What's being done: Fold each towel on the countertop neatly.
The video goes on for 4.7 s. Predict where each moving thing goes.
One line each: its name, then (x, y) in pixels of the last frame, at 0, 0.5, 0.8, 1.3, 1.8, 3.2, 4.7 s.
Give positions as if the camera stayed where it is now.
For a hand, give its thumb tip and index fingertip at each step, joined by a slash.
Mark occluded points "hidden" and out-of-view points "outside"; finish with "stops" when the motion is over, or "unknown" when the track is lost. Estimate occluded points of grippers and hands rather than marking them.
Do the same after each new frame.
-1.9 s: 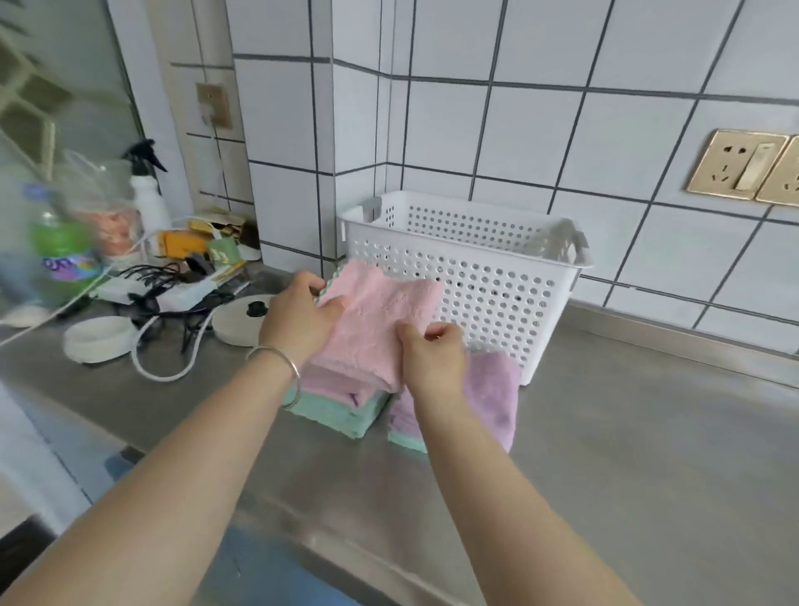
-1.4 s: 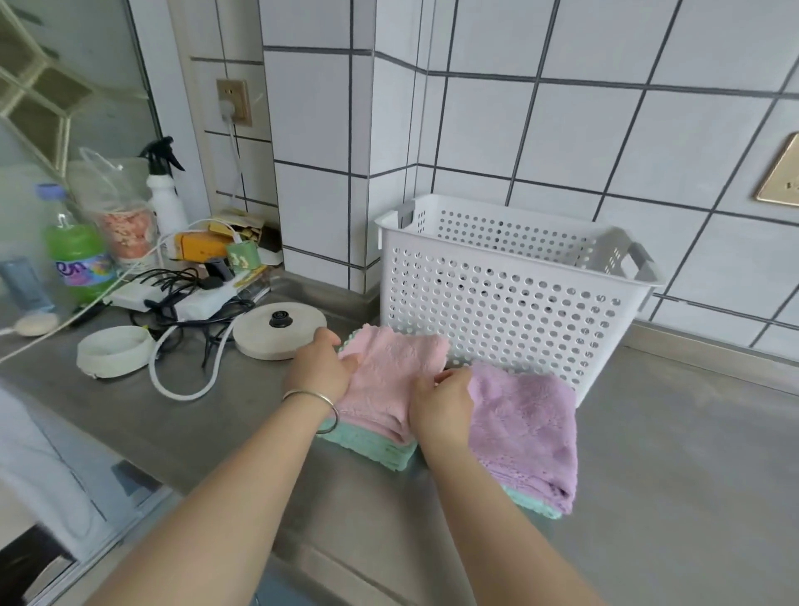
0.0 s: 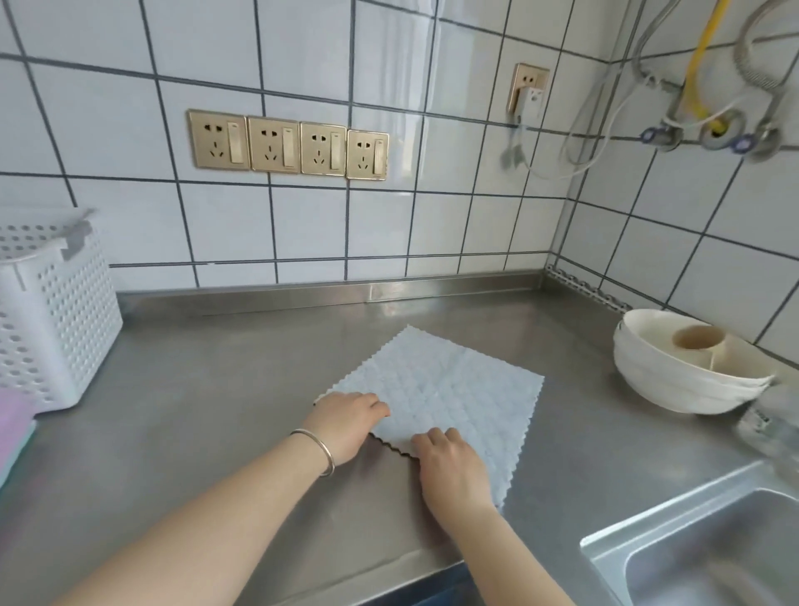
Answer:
purple and grey two-sided towel: (437, 397) (420, 382) (294, 406) (171, 485) (148, 580) (232, 493) (129, 498)
left hand: (358, 415)/(386, 402) (299, 435)/(320, 447) (162, 495)/(191, 511) outside outside (103, 464)/(97, 464) (132, 435)/(111, 469)
right hand: (438, 519)/(427, 493) (461, 439)/(427, 412) (367, 447)/(325, 416) (327, 507)/(277, 475) (345, 556)/(376, 567) (338, 423)/(370, 432) (215, 524)/(198, 456)

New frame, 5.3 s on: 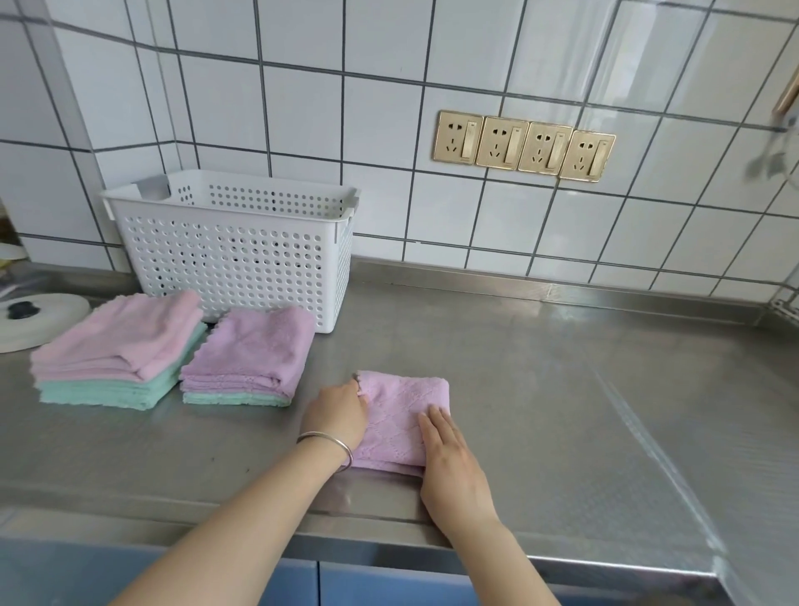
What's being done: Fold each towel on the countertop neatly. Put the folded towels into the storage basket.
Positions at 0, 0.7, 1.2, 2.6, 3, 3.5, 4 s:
purple and grey two-sided towel: (397, 420) (404, 425) (289, 322) (262, 354) (265, 363) (238, 264) (220, 143)
stack of purple and green towels: (250, 356) (250, 356) (250, 356) (247, 386) (253, 397) (220, 296) (203, 164)
left hand: (358, 391)/(352, 389) (373, 407)/(341, 402) (254, 299)/(234, 303) (243, 332)/(217, 336) (242, 343)/(237, 361) (209, 240)/(203, 263) (206, 119)/(204, 148)
right hand: (443, 448)/(422, 394) (441, 424)/(456, 417) (325, 313)/(333, 328) (284, 326)/(310, 358) (289, 330)/(297, 371) (261, 214)/(258, 255) (245, 125)/(244, 167)

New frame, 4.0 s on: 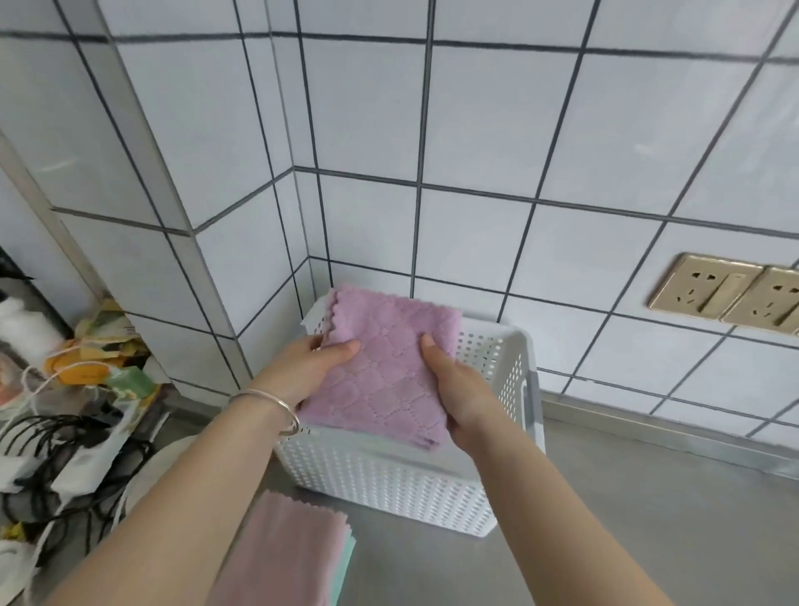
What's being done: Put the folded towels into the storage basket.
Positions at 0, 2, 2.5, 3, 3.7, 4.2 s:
pink towel: (285, 556) (285, 556) (285, 556) (285, 556) (295, 564) (276, 578)
purple and grey two-sided towel: (385, 365) (376, 398) (369, 404) (358, 386) stops
stack of purple and green towels: (372, 432) (361, 424) (356, 433) (369, 429) stops
stack of pink and green towels: (341, 565) (341, 565) (341, 565) (341, 565) outside outside
left hand: (371, 343)/(358, 343) (352, 370)/(354, 364) (344, 435)/(338, 401) (310, 291)/(324, 282) (285, 553)/(265, 551) (272, 555)/(261, 566)
right hand: (414, 334)/(403, 362) (395, 374)/(409, 378) (370, 430)/(383, 380) (358, 330)/(346, 323) (315, 562)/(336, 575) (301, 583)/(304, 585)

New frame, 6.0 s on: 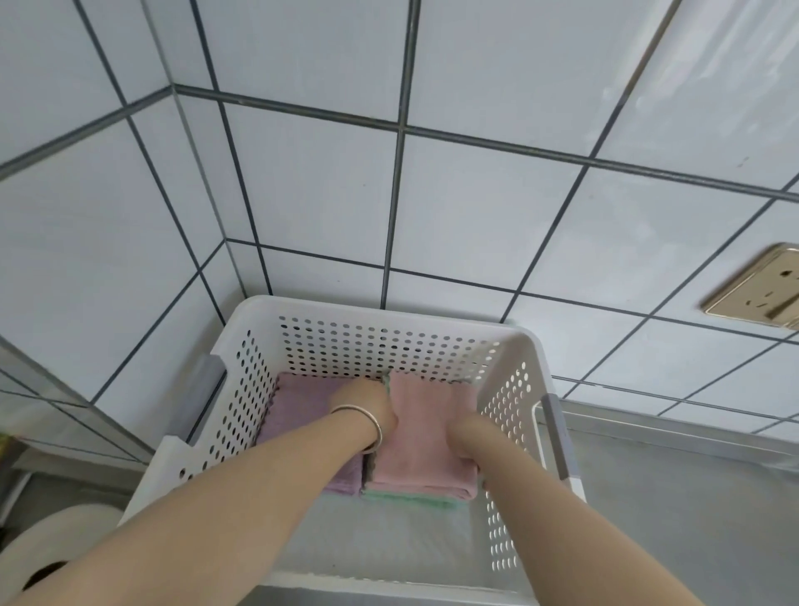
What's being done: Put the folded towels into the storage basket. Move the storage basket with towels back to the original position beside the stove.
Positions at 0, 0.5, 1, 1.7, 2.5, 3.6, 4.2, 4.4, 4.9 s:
white perforated storage basket: (375, 447) (375, 447) (375, 447) (375, 447) (385, 453) outside hidden hidden hidden
left hand: (385, 411)/(375, 407) (368, 422)/(367, 422) (413, 443)/(404, 395) (402, 460)/(393, 399) (218, 391)/(209, 403) outside unknown
right hand: (465, 423)/(472, 423) (466, 448)/(465, 447) (450, 417)/(456, 397) (422, 488)/(430, 408) (543, 421)/(545, 447) unknown

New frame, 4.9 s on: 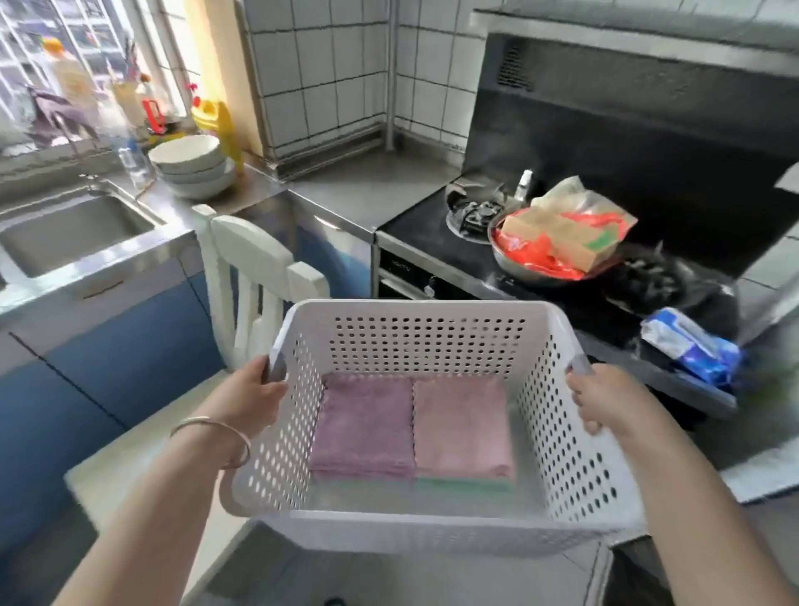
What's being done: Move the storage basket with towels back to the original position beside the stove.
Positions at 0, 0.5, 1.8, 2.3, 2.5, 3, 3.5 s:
white perforated storage basket: (431, 429) (506, 300) (363, 155) (364, 149) (367, 144) (378, 135) (383, 133)
left hand: (277, 386)/(281, 385) (418, 238)/(406, 247) (305, 145)/(304, 143) (307, 136)/(307, 133) (313, 137)/(312, 137) (332, 132)/(326, 135) (341, 129)/(335, 132)
right hand: (570, 378)/(563, 393) (632, 294)/(632, 295) (412, 138)/(413, 136) (407, 124)/(410, 134) (409, 129)/(413, 114) (408, 132)/(406, 140) (416, 128)/(415, 139)

